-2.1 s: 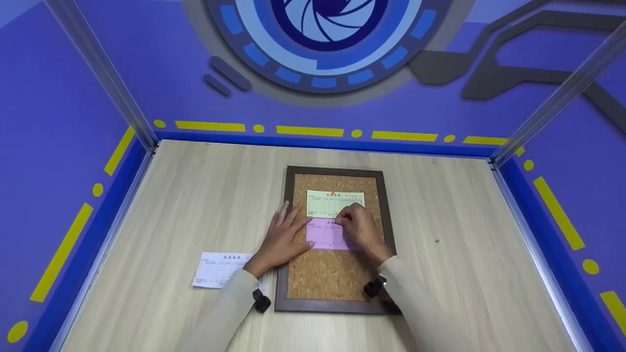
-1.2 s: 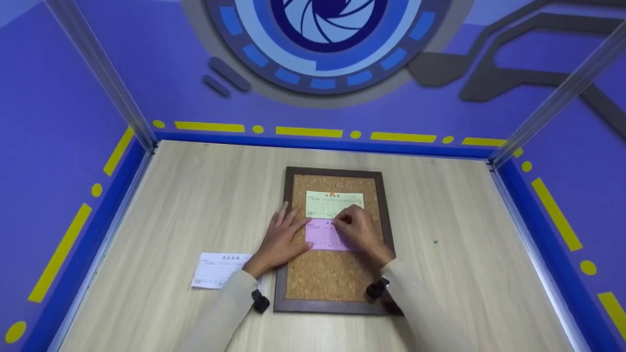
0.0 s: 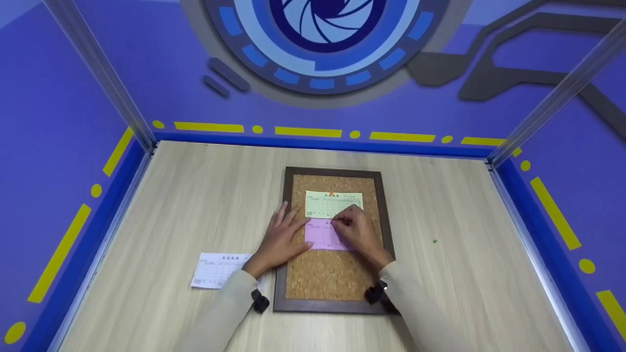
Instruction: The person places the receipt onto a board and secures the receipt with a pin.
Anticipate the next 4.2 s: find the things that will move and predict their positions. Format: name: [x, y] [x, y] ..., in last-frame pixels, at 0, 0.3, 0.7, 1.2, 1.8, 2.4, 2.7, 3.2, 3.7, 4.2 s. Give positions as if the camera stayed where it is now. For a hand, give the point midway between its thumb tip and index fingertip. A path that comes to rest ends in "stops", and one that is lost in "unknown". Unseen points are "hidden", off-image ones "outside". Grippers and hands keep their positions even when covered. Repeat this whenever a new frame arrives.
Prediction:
right hand: [337, 226] [337, 226] [338, 229] [339, 231] [338, 230] [359, 231] [372, 232] [383, 229] [390, 230] [391, 230]

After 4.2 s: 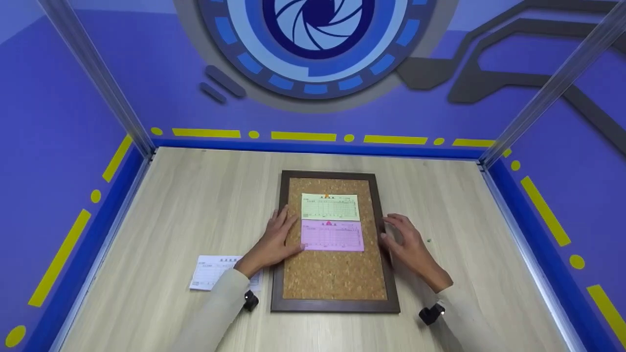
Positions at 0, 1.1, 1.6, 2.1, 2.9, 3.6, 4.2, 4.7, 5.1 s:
left hand: [305, 233] [304, 234] [304, 234] [303, 233] [285, 232] [262, 241] [245, 247] [232, 253] [225, 258]

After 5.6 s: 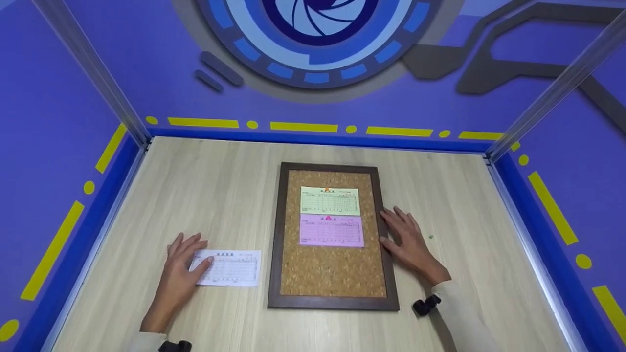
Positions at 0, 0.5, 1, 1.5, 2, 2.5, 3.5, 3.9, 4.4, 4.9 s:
white paper receipt: [224, 268] [224, 268] [224, 267] [223, 265] [223, 258] [225, 250] [229, 244] [231, 241] stops
left hand: [215, 255] [206, 256] [204, 257] [202, 260] [199, 254] [199, 252] [203, 243] [203, 241] stops

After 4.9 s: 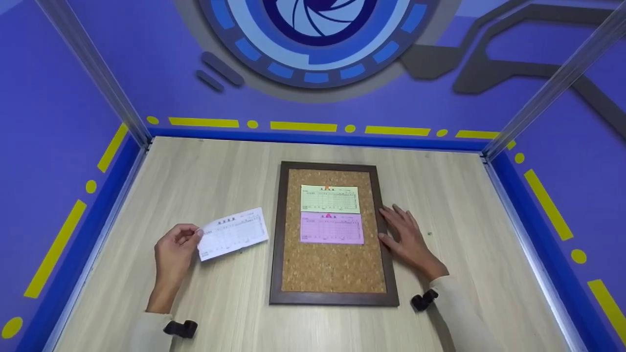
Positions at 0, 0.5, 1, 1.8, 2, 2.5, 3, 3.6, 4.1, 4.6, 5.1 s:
white paper receipt: [233, 234] [238, 229] [241, 228] [249, 227] [251, 228] [259, 227] [268, 228] [279, 229] [286, 230] [291, 230] [303, 232]
left hand: [206, 234] [211, 229] [214, 228] [221, 226] [224, 226] [232, 224] [242, 223] [253, 223] [261, 223] [267, 222] [278, 223]

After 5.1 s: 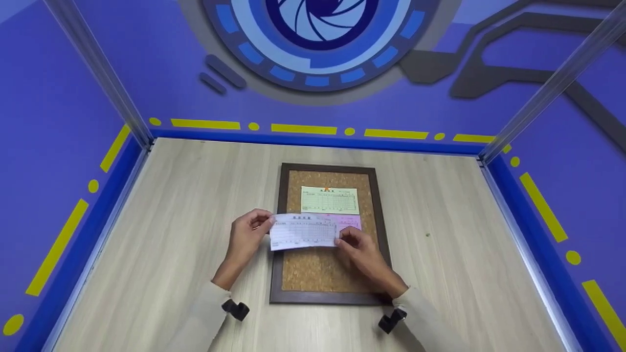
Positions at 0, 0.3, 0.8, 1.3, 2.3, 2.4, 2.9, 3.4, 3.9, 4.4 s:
white paper receipt: [303, 232] [310, 233] [321, 237] [329, 242] [333, 247] [333, 247] [332, 249] [332, 252] stops
left hand: [278, 223] [285, 224] [295, 227] [303, 231] [307, 236] [307, 236] [307, 239] [308, 241] [308, 244] [308, 246]
right hand: [339, 245] [346, 247] [355, 250] [363, 253] [366, 261] [365, 262] [366, 265] [367, 267] [369, 271] [369, 273]

